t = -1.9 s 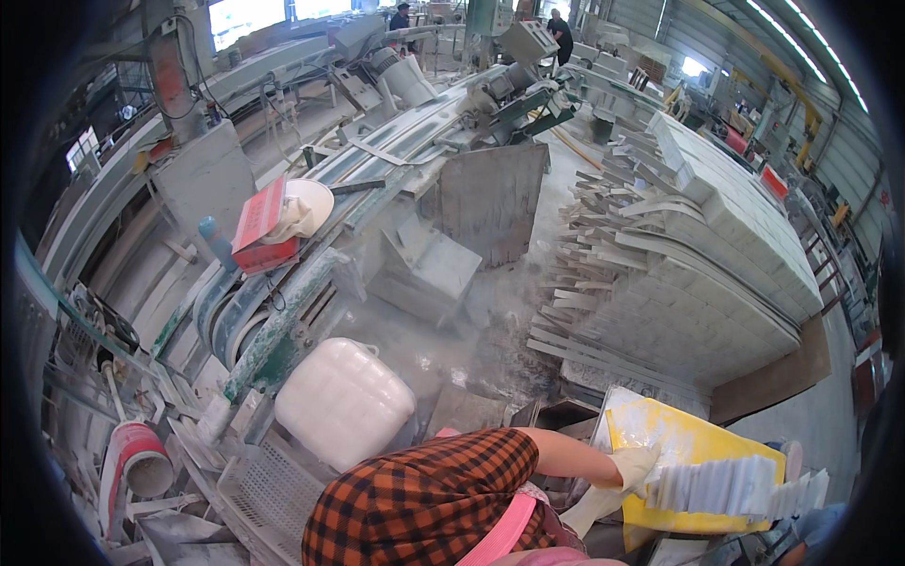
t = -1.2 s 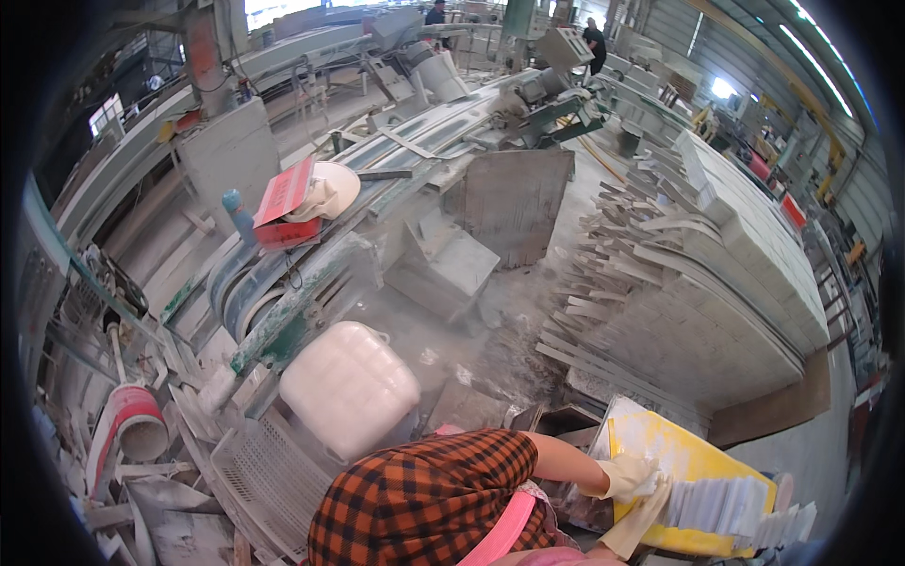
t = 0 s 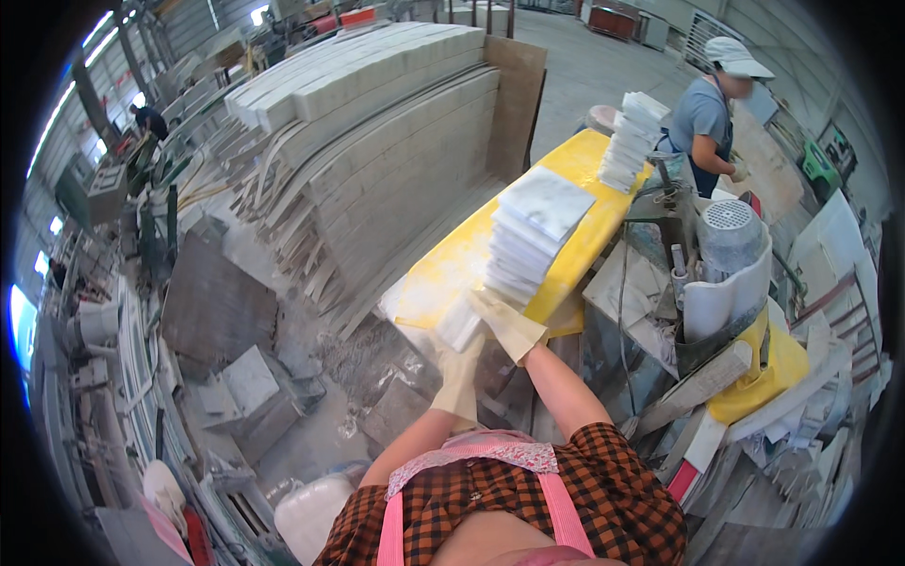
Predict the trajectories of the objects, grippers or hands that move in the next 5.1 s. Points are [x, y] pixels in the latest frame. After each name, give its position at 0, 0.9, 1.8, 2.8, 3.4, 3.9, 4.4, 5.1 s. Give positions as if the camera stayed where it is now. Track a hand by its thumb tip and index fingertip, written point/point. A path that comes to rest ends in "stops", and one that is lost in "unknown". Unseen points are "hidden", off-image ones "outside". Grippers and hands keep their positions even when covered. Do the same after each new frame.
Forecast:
left hand: [482, 338]/[433, 325] [482, 338]/[450, 293] [484, 328]/[460, 303] [469, 327]/[445, 298] stops
right hand: [473, 300]/[467, 294] [486, 319]/[466, 289] [510, 325]/[506, 311] [635, 498]/[663, 499] [633, 502]/[658, 502] [634, 506]/[654, 506] [634, 508]/[651, 509] [639, 512]/[645, 514]

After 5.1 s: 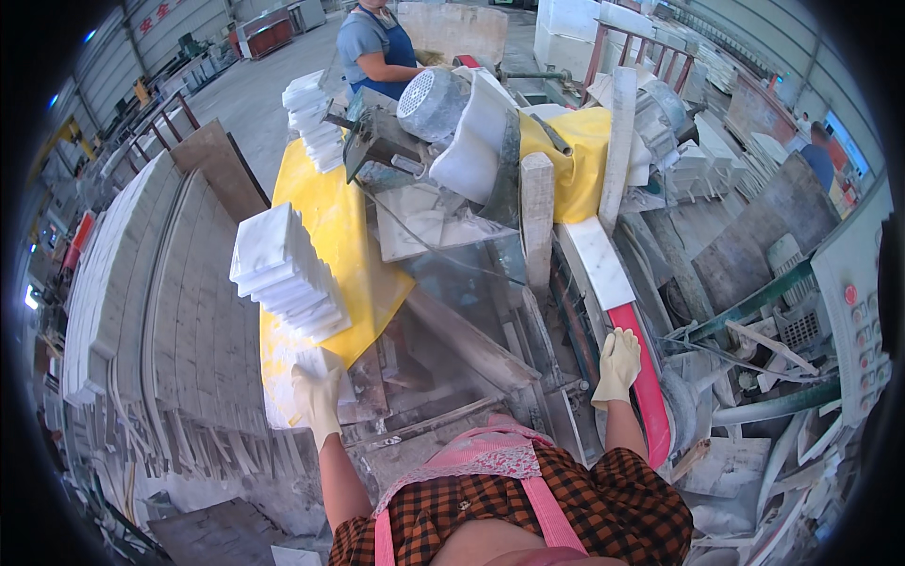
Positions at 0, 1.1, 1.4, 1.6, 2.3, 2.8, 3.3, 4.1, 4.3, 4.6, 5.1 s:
white square marble tile: [612, 290] [612, 290] [612, 290] [612, 290] [612, 290] [612, 290] [612, 290] [608, 262] [605, 263] [467, 322] [331, 362]
left hand: [336, 373]/[300, 371] [331, 371]/[292, 366] [329, 370]/[291, 367] [330, 370]/[291, 366] [330, 371]/[297, 369] [327, 373]/[286, 368] [326, 377]/[291, 373] [329, 373]/[293, 370] [333, 371]/[299, 370] [333, 356]/[307, 366] [338, 351]/[309, 362]
right hand: [611, 336]/[619, 330] [613, 344]/[617, 344] [614, 347]/[617, 348] [615, 348]/[619, 347] [636, 345]/[640, 340] [611, 320]/[614, 289] [604, 304]/[607, 273] [599, 296]/[596, 261] [603, 281]/[609, 257] [511, 283]/[503, 280] [335, 355]/[341, 333]

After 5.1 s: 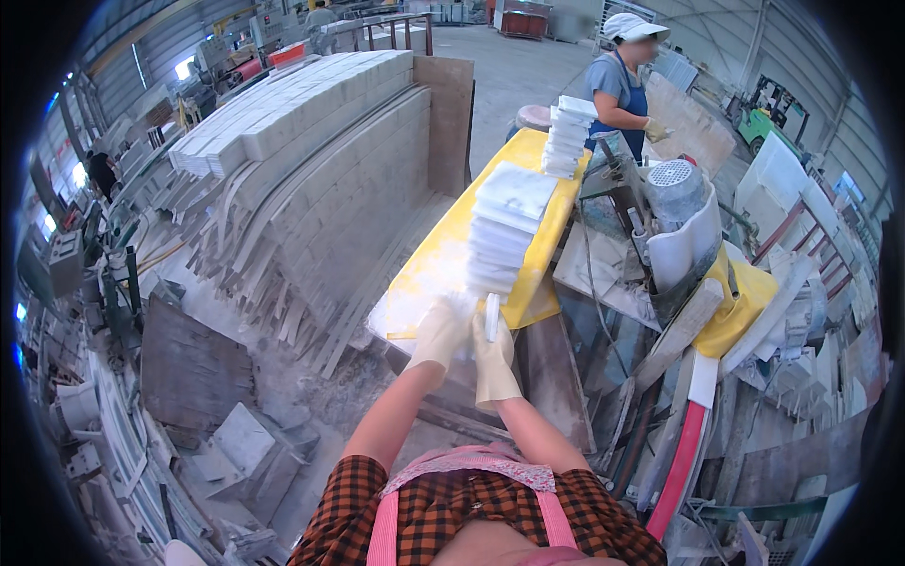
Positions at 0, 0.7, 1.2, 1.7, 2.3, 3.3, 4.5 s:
right hand: [472, 315]/[486, 303] [488, 362]/[501, 338] [675, 383]/[692, 375] [671, 395]/[693, 382] [670, 399]/[692, 386] [670, 406]/[692, 394] [666, 415]/[690, 402]

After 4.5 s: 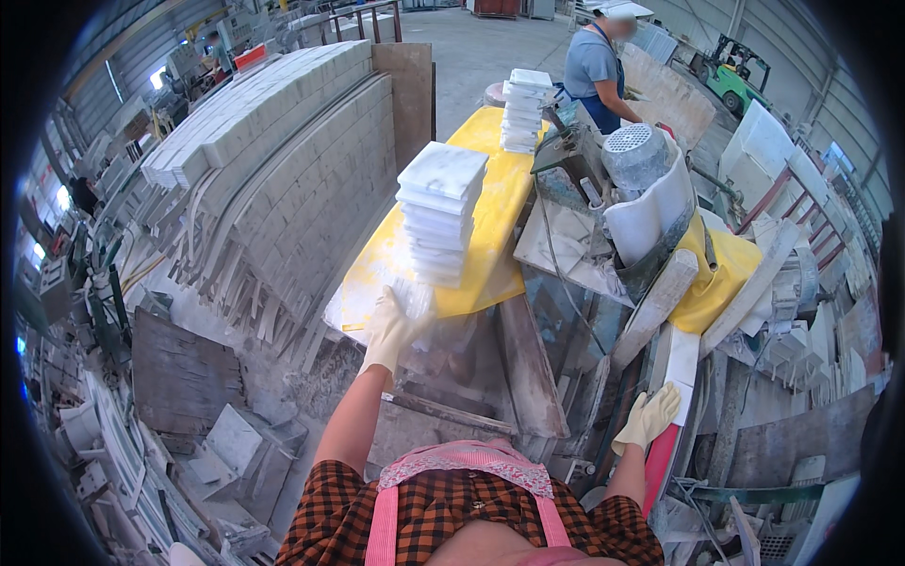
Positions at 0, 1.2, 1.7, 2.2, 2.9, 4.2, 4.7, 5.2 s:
white square marble tile: [676, 403] [676, 403] [676, 403] [676, 403] [676, 403] [676, 403] [676, 403] [723, 438]
right hand: [646, 395]/[671, 382] [655, 401]/[669, 394] [653, 405]/[668, 398] [650, 409]/[667, 403] [648, 416]/[666, 407] [645, 426]/[664, 418] [644, 439]/[656, 430] [645, 451]/[667, 424]

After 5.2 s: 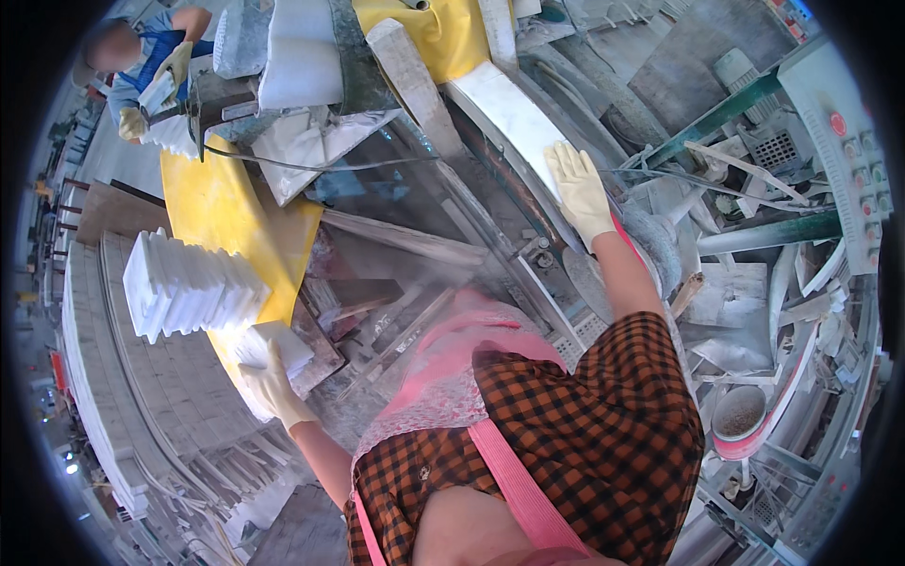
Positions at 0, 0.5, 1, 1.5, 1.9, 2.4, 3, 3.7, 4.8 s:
small stack of white marble tiles: [273, 351] [274, 356] [270, 325] [272, 304] [271, 305] [277, 311] [281, 330] [279, 335] [133, 457]
white square marble tile: [570, 175] [536, 139] [395, 234] [299, 314] hidden hidden hidden hidden hidden
left hand: [272, 339]/[239, 361] [279, 340]/[245, 357] [278, 317]/[259, 339] [285, 298]/[257, 323] [278, 296]/[258, 318] [278, 309]/[248, 335] [291, 326]/[251, 356] [268, 357]/[268, 356] [135, 467]/[142, 456]
right hand: [563, 189]/[551, 151] [547, 150]/[533, 124] [454, 142]/[444, 116] [322, 268]/[296, 252] [302, 302]/[274, 287] [315, 322]/[289, 302] [308, 317]/[294, 309] [287, 310]/[295, 310] [120, 458]/[122, 444]

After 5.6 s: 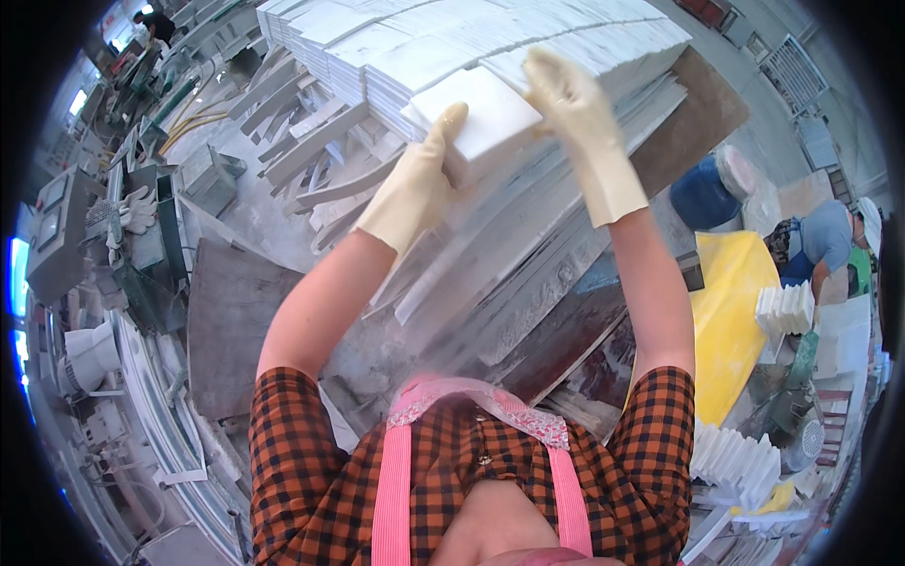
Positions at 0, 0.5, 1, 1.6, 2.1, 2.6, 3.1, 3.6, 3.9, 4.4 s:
small stack of white marble tiles: [474, 120] [474, 113] [472, 116] [478, 125] [488, 117] [479, 111] [477, 113] [497, 107] [500, 106] [481, 114]
left hand: [460, 100]/[463, 119] [472, 97]/[440, 124] [466, 109]/[460, 137] [378, 134]/[383, 94] [450, 85]/[446, 49] [435, 85]/[442, 58] [425, 107]/[433, 69] [477, 102]/[487, 79] [479, 100]/[487, 81] [407, 128]/[411, 105]
right hand: [533, 65]/[531, 57] [560, 176]/[561, 147] [516, 106]/[542, 82] [530, 112]/[540, 89] [549, 109]/[544, 88] [528, 101]/[515, 90] [582, 104]/[577, 82] [564, 72]/[567, 55] [570, 71]/[554, 56] [534, 92]/[523, 81]

